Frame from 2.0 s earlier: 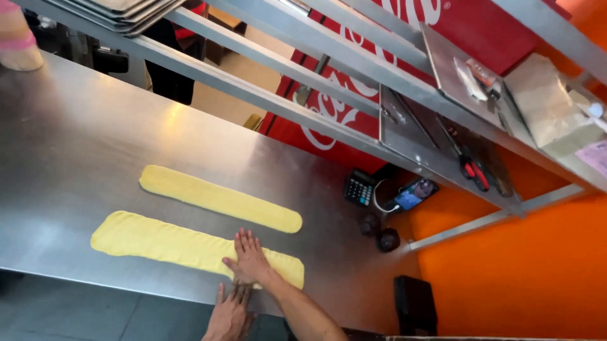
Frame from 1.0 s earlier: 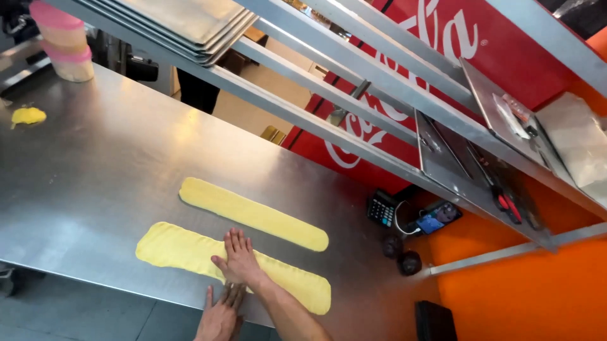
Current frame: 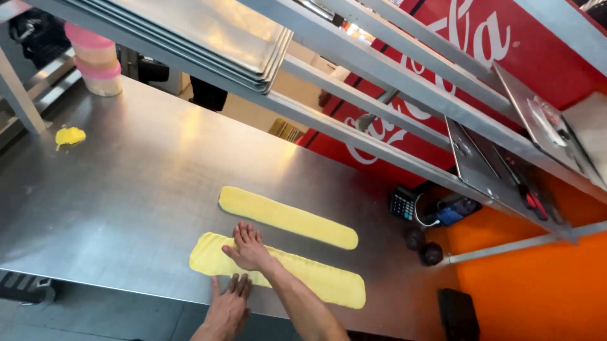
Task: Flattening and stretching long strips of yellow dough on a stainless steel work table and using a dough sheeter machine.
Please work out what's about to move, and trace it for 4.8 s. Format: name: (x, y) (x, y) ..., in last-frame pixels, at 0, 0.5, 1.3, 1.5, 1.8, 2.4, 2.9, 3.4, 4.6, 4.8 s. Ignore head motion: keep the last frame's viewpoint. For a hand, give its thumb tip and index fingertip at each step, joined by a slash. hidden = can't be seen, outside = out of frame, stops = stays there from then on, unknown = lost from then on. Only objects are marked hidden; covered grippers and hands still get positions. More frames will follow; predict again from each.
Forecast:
left hand: (248, 310)/(249, 280) (233, 308)/(235, 278) (199, 289)/(208, 261) (189, 297)/(201, 269) (204, 303)/(219, 272) (218, 306)/(230, 274) (201, 301)/(217, 270) (242, 310)/(253, 278) (242, 313)/(256, 282) (272, 298)/(279, 272)
right hand: (224, 248)/(237, 228) (196, 244)/(213, 221) (201, 287)/(210, 265) (192, 292)/(206, 267) (215, 295)/(221, 271) (220, 300)/(231, 273) (199, 298)/(217, 270) (240, 301)/(255, 275) (249, 312)/(260, 280) (283, 294)/(287, 273)

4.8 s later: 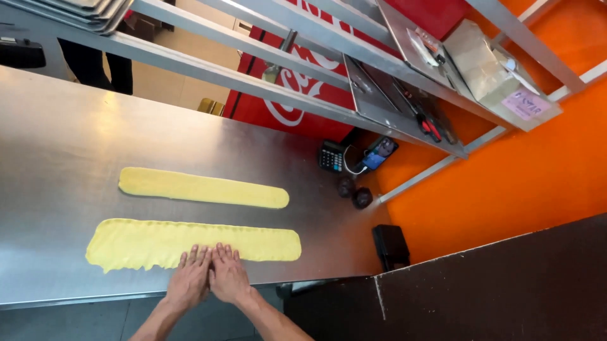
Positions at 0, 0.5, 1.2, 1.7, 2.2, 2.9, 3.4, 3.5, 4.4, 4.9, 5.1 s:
wide yellow dough strip: (193, 242) (196, 244) (192, 243) (200, 247) (211, 247) (211, 244) (201, 246) stops
left hand: (206, 276)/(210, 250) (222, 278)/(221, 250) (252, 289)/(259, 253) (273, 292)/(280, 257) (288, 290)/(294, 259) (294, 298)/(303, 267) (265, 277)/(268, 264) (261, 284)/(266, 266) (253, 289)/(260, 269) (214, 299)/(225, 265) (228, 290)/(231, 260)
right hand: (209, 268)/(213, 247) (224, 274)/(226, 251) (250, 277)/(254, 252) (272, 284)/(275, 257) (294, 286)/(293, 259) (303, 285)/(300, 263) (272, 272)/(271, 265) (271, 277)/(270, 265) (266, 284)/(267, 262) (220, 289)/(227, 264) (234, 287)/(237, 261)

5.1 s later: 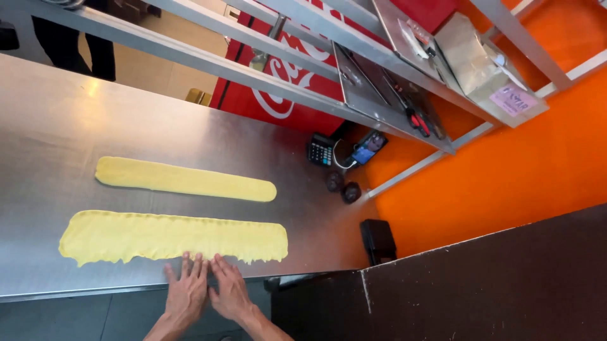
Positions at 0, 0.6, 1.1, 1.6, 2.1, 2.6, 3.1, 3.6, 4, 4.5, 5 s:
left hand: (204, 287)/(208, 256) (218, 284)/(223, 255) (246, 287)/(246, 259) (169, 269)/(174, 250) (158, 295)/(169, 262) (184, 287)/(188, 257) (140, 273)/(144, 254) (124, 292)/(135, 266) (52, 279)/(69, 257) (87, 250)/(87, 236) (96, 236)/(93, 213)
right hand: (210, 284)/(213, 257) (227, 265)/(226, 257) (257, 276)/(260, 258) (181, 263)/(181, 251) (153, 291)/(171, 260) (193, 273)/(190, 257) (158, 268)/(155, 253) (121, 277)/(130, 261) (48, 283)/(55, 256) (90, 253)/(101, 236) (88, 232)/(108, 214)

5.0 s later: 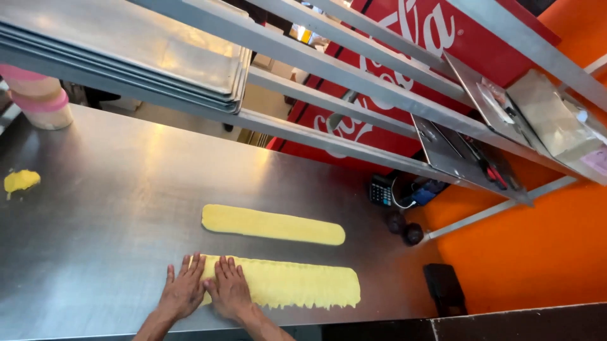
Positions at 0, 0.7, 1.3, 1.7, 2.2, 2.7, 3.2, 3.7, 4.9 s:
wide yellow dough strip: (275, 283) (265, 276) (263, 278) (268, 283) (283, 286) (279, 276) (289, 273) (304, 276) (304, 285)
left hand: (204, 279)/(201, 257) (214, 265)/(219, 244) (243, 266)/(246, 248) (262, 267)/(261, 256) (295, 266)/(295, 253) (319, 273)/(315, 254) (331, 262)/(327, 249) (336, 269)/(332, 251) (323, 270)/(319, 252)
right hand: (206, 278)/(216, 260) (215, 260)/(217, 245) (242, 262)/(244, 247) (266, 265)/(262, 257) (306, 264)/(300, 252) (327, 267)/(322, 255) (340, 260)/(334, 248) (348, 265)/(340, 251) (341, 268)/(332, 254)

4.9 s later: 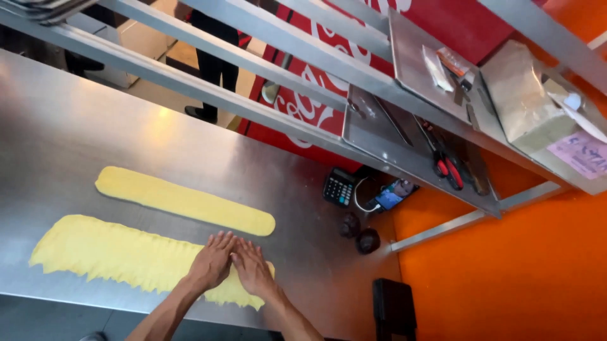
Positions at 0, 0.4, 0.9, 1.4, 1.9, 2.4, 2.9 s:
wide yellow dough strip: (152, 262) (136, 251) (124, 248) (97, 248) (104, 224) (104, 224) (94, 210)
left hand: (231, 257)/(234, 237) (177, 249)/(178, 227) (132, 236)/(138, 217) (83, 233)/(95, 206) (85, 181)/(98, 173) (113, 171)/(129, 167) (20, 155)/(39, 150)
right hand: (231, 254)/(235, 239) (162, 243)/(178, 227) (105, 227)/(121, 213) (74, 217)/(89, 205) (66, 184)/(90, 166) (39, 184)/(81, 173) outside/(44, 193)

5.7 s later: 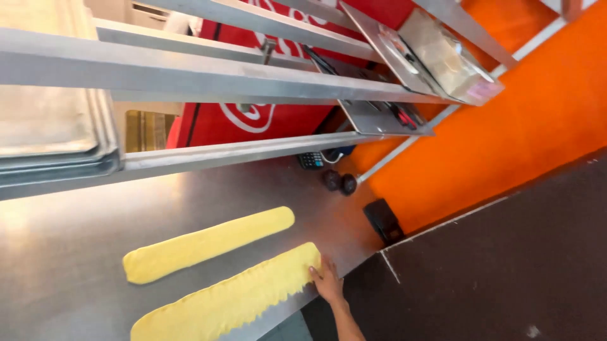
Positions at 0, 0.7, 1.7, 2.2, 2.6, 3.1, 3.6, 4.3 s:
left hand: (53, 338)/(54, 319) (77, 246)/(91, 239) (129, 274)/(131, 255) (140, 263)/(138, 244) (154, 249)/(162, 247) (130, 243)/(130, 235) (123, 266)/(123, 267) (165, 258)/(157, 239)
right hand: (311, 267)/(322, 255) (79, 296)/(111, 256) (81, 318)/(114, 276) (94, 323)/(128, 279) (113, 321)/(140, 281) (97, 321)/(121, 285) (111, 329)/(131, 283) (139, 298)/(137, 278)

